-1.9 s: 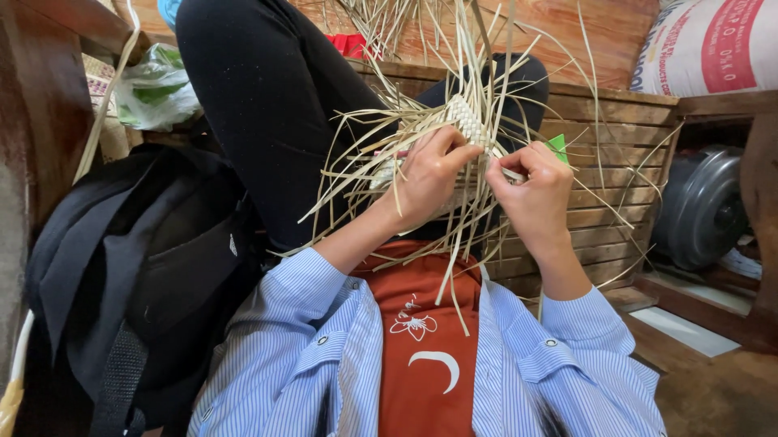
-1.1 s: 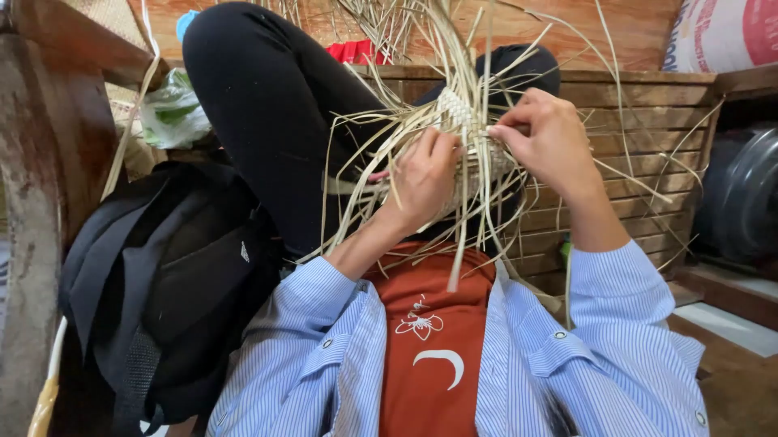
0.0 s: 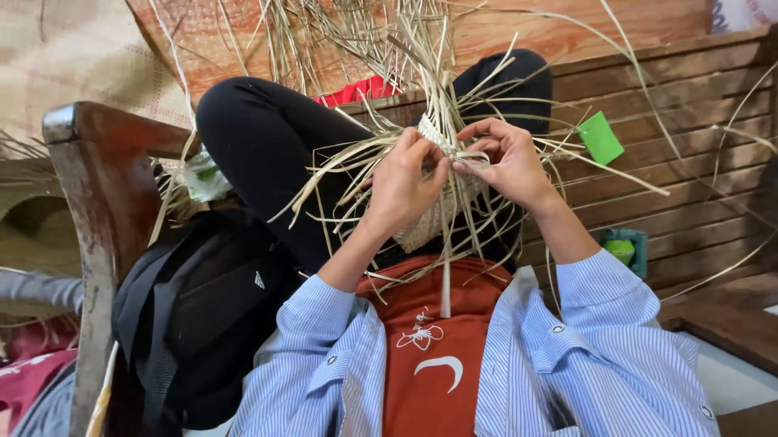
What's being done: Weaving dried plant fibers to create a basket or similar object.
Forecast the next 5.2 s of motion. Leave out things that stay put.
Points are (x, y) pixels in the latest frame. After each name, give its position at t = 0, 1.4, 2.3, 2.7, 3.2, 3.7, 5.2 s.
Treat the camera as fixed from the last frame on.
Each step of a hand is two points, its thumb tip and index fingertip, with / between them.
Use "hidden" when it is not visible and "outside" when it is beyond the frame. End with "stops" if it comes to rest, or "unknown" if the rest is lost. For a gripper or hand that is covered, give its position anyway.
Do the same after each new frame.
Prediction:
partly woven straw basket: (435, 188) (455, 193) (446, 191) (445, 191) (443, 189) stops
left hand: (449, 162)/(439, 163) (473, 166)/(471, 158) (451, 169)/(441, 174) (429, 177)/(416, 182) (425, 172)/(414, 182) (426, 173)/(413, 182) (441, 138)/(457, 152)
right hand: (451, 166)/(457, 134) (463, 170)/(470, 141) (464, 174)/(470, 162) (464, 176)/(469, 164) (469, 170)/(468, 162) (465, 154)/(463, 151) (477, 189)/(479, 194)

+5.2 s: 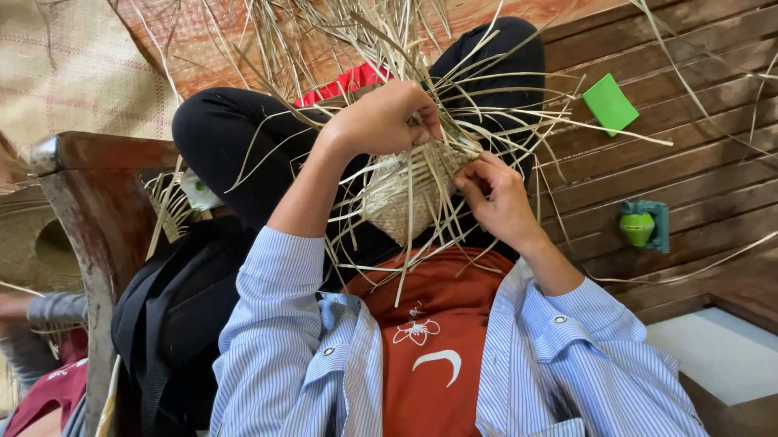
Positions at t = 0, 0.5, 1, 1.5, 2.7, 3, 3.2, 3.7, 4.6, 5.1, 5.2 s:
partly woven straw basket: (413, 182) (422, 183) (429, 157) (377, 145) (393, 164) (400, 164) (402, 163) (403, 163) (397, 160) (398, 198) (403, 204)
thin pink-handled tool: hidden (335, 157) hidden hidden hidden (349, 254) (349, 246) (355, 254) (374, 240) hidden hidden
left hand: (411, 131)/(429, 143) (454, 129)/(432, 111) (429, 181)/(426, 173) (438, 230)/(428, 228) (415, 230)/(439, 204) (421, 208)/(436, 194) (432, 199)/(438, 196) (432, 196)/(432, 200) (428, 195)/(440, 184) (436, 233)/(444, 227) (440, 239)/(446, 231)
right hand: (456, 179)/(459, 184) (456, 196)/(461, 192) (447, 131)/(443, 130) (455, 163)/(457, 156) (462, 161)/(458, 160) (461, 163)/(464, 161) (462, 166)/(473, 155) (460, 173)/(487, 154) (456, 168)/(480, 157) (464, 203)/(485, 180) (474, 205)/(492, 177)

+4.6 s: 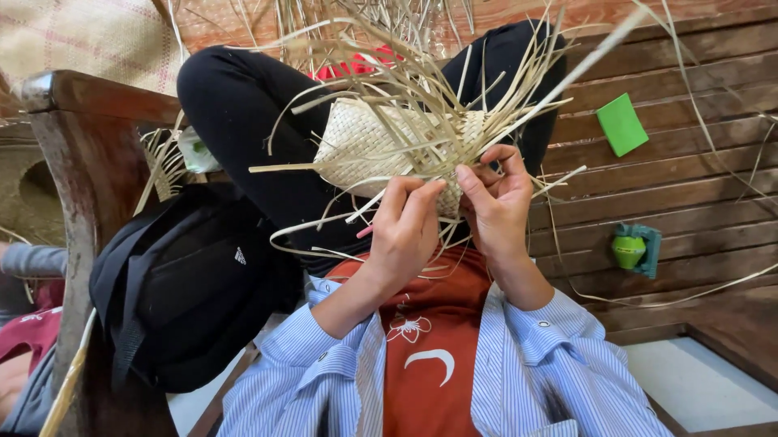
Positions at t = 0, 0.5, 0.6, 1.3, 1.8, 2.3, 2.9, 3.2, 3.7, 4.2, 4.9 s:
partly woven straw basket: (401, 152) (397, 191) (401, 198) (408, 175) (423, 171) (492, 129) (494, 134) (497, 138) (497, 140) (491, 143) (478, 145)
thin pink-handled tool: (367, 231) hidden hidden hidden hidden hidden (435, 178) (445, 185) (444, 187) (435, 189) (408, 197)
left hand: (429, 192)/(442, 183) (431, 232)/(439, 226) (434, 238)/(440, 231) (441, 190)/(449, 181) (452, 195)/(466, 188) (504, 171)/(514, 173) (519, 185)/(527, 186) (520, 185)/(530, 186) (517, 188)/(536, 191) (512, 193)/(526, 196) (481, 198)/(496, 196)
right hand: (460, 169)/(485, 161) (463, 206)/(487, 185) (472, 209)/(495, 183) (522, 37)/(521, 35) (507, 149)/(503, 142) (571, 192)/(567, 190) (562, 191)/(568, 191) (563, 194)/(568, 197) (555, 205)/(560, 204) (544, 205)/(546, 204) (524, 189)/(526, 191)

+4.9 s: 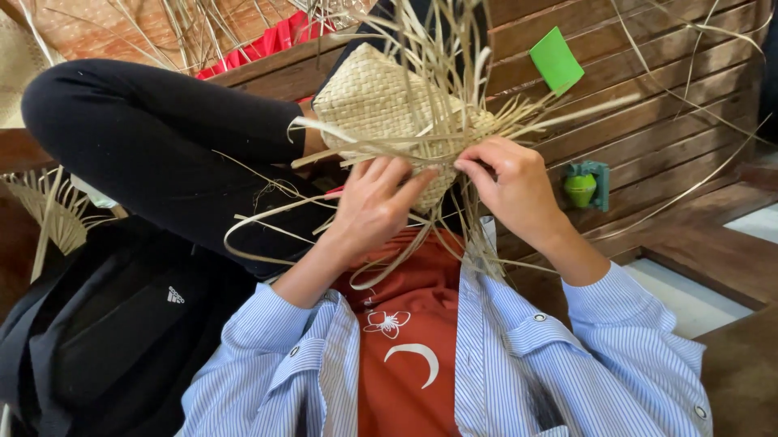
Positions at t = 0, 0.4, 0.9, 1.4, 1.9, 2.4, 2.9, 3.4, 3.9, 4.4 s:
partly woven straw basket: (399, 121) (393, 119) (386, 128) (372, 175) (364, 175) (366, 177) (364, 172) (367, 173) (358, 172) (359, 174)
thin pink-handled tool: (334, 195) (306, 207) (271, 221) (234, 236) (306, 208) (299, 203) (303, 187) (307, 169) (311, 149) (314, 135)
left hand: (413, 180)/(429, 175) (356, 134)/(306, 76) (356, 139)/(310, 89) (357, 215)/(323, 197) (393, 213)/(403, 197) (378, 218)/(385, 209) (423, 189)/(425, 169) (412, 175)/(400, 165) (415, 170)/(400, 165) (407, 170)/(402, 162)
right hand: (457, 160)/(460, 162) (442, 158)/(446, 156) (424, 165)/(428, 166) (423, 191)/(423, 177) (422, 180)/(431, 168) (415, 187)/(431, 174) (426, 204)/(467, 187) (400, 198)/(408, 186) (396, 195)/(403, 187) (400, 195)/(409, 188)

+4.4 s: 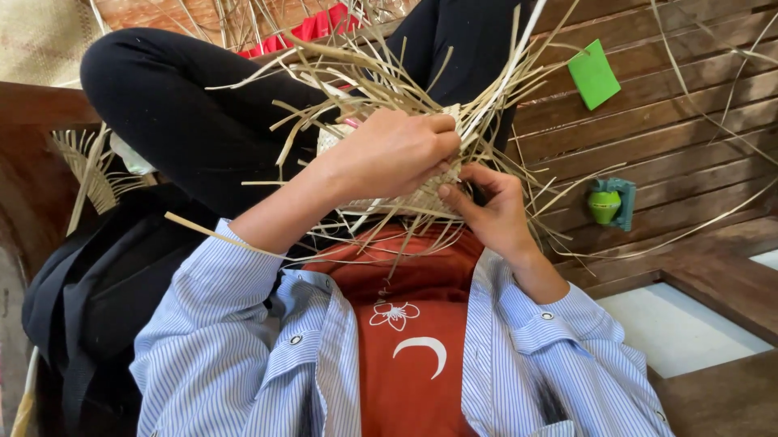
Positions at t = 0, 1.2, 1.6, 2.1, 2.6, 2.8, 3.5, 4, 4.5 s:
thin pink-handled tool: (355, 123) (334, 147) (338, 157) (349, 157) (343, 181) (338, 182) (332, 173) (318, 204) (317, 197)
left hand: (442, 166)/(437, 158) (440, 175)/(429, 156) (425, 172)/(429, 170) (431, 174)/(438, 169) (425, 203)/(421, 207) (422, 206)/(414, 210) (425, 184)/(425, 186) (417, 185)/(407, 184) (408, 190)/(402, 188)
right hand: (432, 190)/(441, 185) (438, 172)/(446, 175) (442, 171)/(447, 176) (444, 171)/(446, 182) (447, 167)/(450, 178) (444, 167)/(448, 177) (435, 169)/(439, 174) stops

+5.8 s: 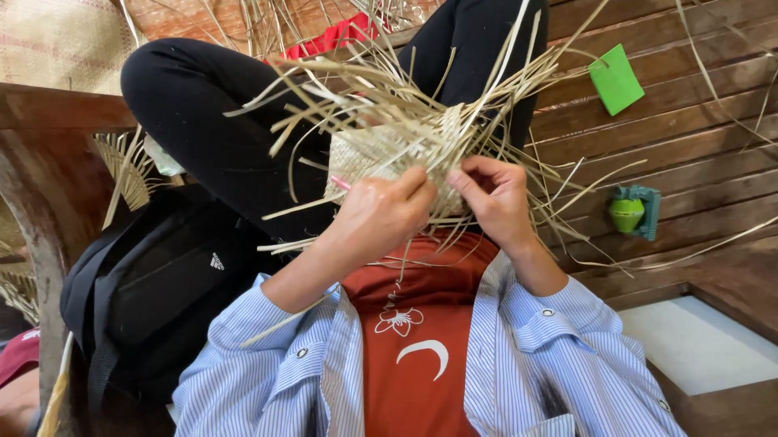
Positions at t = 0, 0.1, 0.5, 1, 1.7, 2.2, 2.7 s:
thin pink-handled tool: (342, 183) (339, 193) (332, 213) (331, 213) hidden hidden (339, 226)
left hand: (418, 199)/(419, 199) (414, 210)/(412, 210) (407, 238)/(404, 235) (447, 201)/(411, 194) (434, 183)/(433, 179) (409, 166)/(402, 175) (428, 199)/(415, 200)
right hand: (446, 170)/(449, 181) (450, 168)/(453, 180) (447, 172)/(448, 182) (437, 180)/(460, 163) (432, 180)/(447, 172) (429, 181)/(434, 169) (446, 174)/(473, 131)

